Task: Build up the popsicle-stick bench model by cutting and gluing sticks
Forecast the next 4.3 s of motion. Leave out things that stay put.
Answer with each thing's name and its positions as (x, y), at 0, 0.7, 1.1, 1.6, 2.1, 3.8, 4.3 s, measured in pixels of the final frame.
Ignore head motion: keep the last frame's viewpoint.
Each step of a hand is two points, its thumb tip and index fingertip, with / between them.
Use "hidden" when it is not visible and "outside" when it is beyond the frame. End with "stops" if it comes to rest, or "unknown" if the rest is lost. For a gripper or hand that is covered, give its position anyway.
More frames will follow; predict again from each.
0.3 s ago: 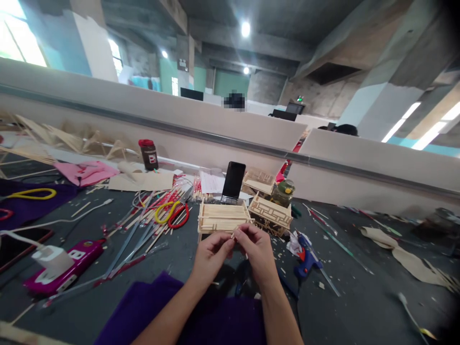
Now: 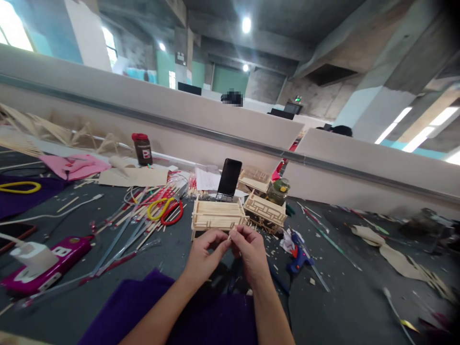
short wooden stick piece: (230, 235) (222, 239) (215, 234) (198, 229) (201, 232) hidden (198, 231)
left hand: (231, 241)/(230, 247) (215, 234)/(217, 234) (190, 226)/(195, 207) (201, 230)/(204, 213) (200, 227)/(201, 223) (194, 229)/(193, 200) (191, 215)/(196, 213)
right hand: (232, 231)/(232, 238) (228, 231)/(228, 236) (217, 229)/(219, 235) (203, 230)/(201, 231) (205, 230)/(208, 233) unknown

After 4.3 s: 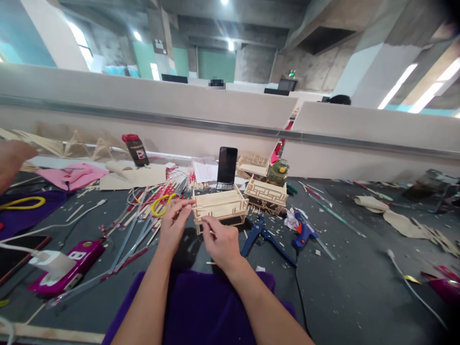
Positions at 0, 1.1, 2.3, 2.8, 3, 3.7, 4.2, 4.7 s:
short wooden stick piece: (201, 221) hidden (212, 209) (205, 215) (200, 215) stops
left hand: (191, 207)/(195, 205) (198, 209)/(200, 210) (206, 206)/(206, 208) (201, 216)/(200, 199) (202, 218)/(203, 211) (199, 213)/(201, 214) stops
right hand: (204, 227)/(198, 222) (195, 234)/(190, 234) (217, 216)/(213, 213) (209, 216)/(205, 216) (205, 217)/(202, 216) (203, 216)/(198, 215) stops

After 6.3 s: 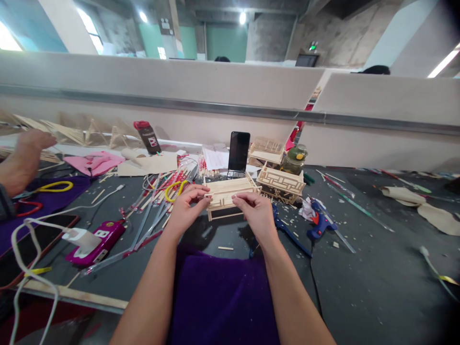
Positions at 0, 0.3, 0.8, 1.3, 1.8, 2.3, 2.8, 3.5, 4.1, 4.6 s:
right hand: (233, 199)/(232, 198) (228, 208)/(226, 205) (226, 225)/(223, 225) (227, 226)/(225, 226) (230, 228)/(227, 227) (230, 227)/(227, 227) (230, 227)/(226, 227) (231, 227)/(227, 228) (274, 208)/(275, 220) (320, 234)/(319, 241)

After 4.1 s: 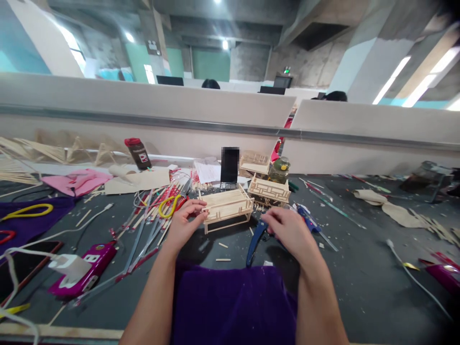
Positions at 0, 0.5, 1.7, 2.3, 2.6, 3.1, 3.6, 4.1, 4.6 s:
blue hot glue gun: (307, 218) (304, 223) (316, 216) (274, 192) (256, 203) (251, 207) (250, 206) (237, 211) (239, 210)
short wooden stick piece: (206, 211) (203, 209) (207, 210) (207, 212) (205, 211) (206, 212) (201, 209) (195, 208) (197, 204)
left hand: (207, 213)/(207, 214) (205, 212)/(205, 212) (210, 212)/(207, 210) (211, 213)/(206, 197) (209, 211)/(204, 197) (210, 214)/(206, 201) (201, 211)/(198, 209) (191, 205)/(186, 203) (198, 205)/(192, 195)
right hand: (265, 217)/(266, 227) (306, 237)/(307, 243) (312, 221)/(311, 222) (255, 205)/(254, 201) (236, 213)/(235, 214) (229, 216)/(230, 217) (232, 217)/(231, 215) (228, 222)/(222, 225) (230, 219)/(226, 222)

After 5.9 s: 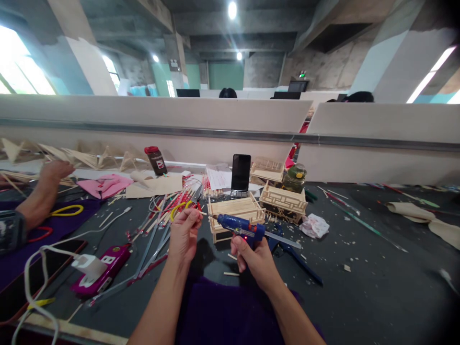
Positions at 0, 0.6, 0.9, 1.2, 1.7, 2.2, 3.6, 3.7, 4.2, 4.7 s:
short wooden stick piece: (204, 214) (205, 215) (205, 215) (206, 216) (206, 215) (205, 216) (214, 215) stops
left hand: (199, 211)/(197, 216) (201, 211)/(197, 219) (201, 210)/(196, 220) (200, 211)/(196, 221) (202, 211)/(196, 221) (201, 212)/(198, 218) (211, 218)/(211, 216) (211, 217)/(208, 211) (213, 217)/(187, 195) (214, 218)/(192, 195)

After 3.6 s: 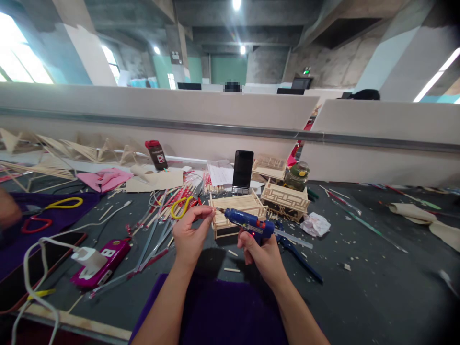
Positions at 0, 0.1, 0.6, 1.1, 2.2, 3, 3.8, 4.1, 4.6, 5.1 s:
blue hot glue gun: (251, 224) (251, 224) (250, 225) (251, 224) (250, 224) (250, 224) (268, 215) (270, 216) (269, 216) (306, 226)
short wooden stick piece: (216, 211) (216, 211) (216, 210) (217, 211) (217, 212) (217, 211) (222, 219) stops
left hand: (213, 214)/(213, 211) (213, 213)/(210, 206) (215, 213)/(189, 189) (216, 214)/(194, 190) (215, 214)/(199, 193) (215, 214)/(199, 194) (222, 219)/(204, 188) (223, 220)/(205, 188) stops
right hand: (241, 231)/(240, 239) (240, 231)/(240, 241) (240, 232)/(240, 241) (240, 232)/(242, 244) (239, 231)/(241, 241) (240, 231)/(239, 235) (257, 222)/(252, 235) (260, 221)/(255, 233) (259, 221)/(254, 235) (302, 227)/(295, 223)

